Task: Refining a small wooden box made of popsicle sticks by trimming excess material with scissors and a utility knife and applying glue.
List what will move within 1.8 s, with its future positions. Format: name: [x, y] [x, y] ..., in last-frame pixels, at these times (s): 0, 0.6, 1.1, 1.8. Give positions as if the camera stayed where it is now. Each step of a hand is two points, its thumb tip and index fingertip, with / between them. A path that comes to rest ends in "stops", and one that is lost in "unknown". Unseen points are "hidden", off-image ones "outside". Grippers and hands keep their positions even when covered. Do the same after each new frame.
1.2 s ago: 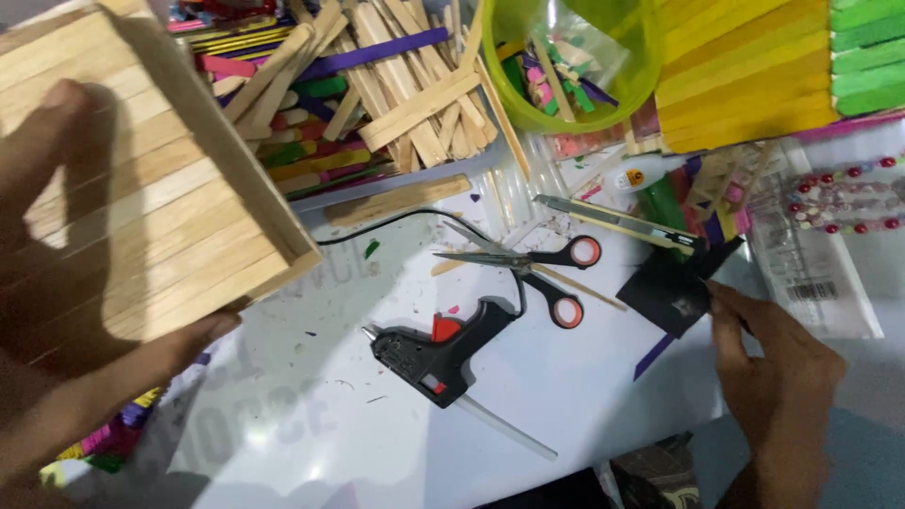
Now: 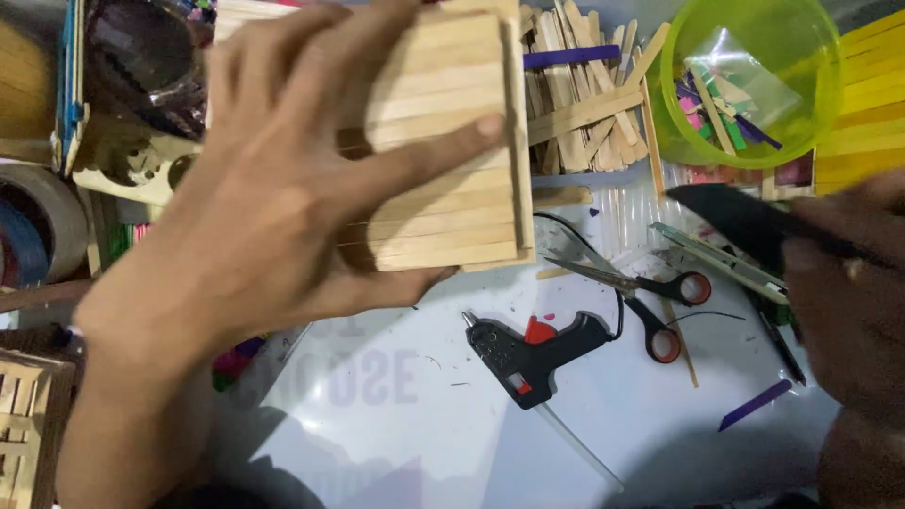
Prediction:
wooden popsicle stick box: [410, 141] [449, 192] [406, 244] [363, 319]
black sandpaper piece: [742, 223] [664, 244] [710, 308] [851, 185]
left hand: [443, 301]/[501, 131] [483, 294]/[529, 179] [455, 357]/[466, 194] [380, 417]/[430, 271]
right hand: [804, 237]/[805, 199] [675, 281]/[677, 252] [709, 348]/[702, 325] [833, 240]/[837, 201]

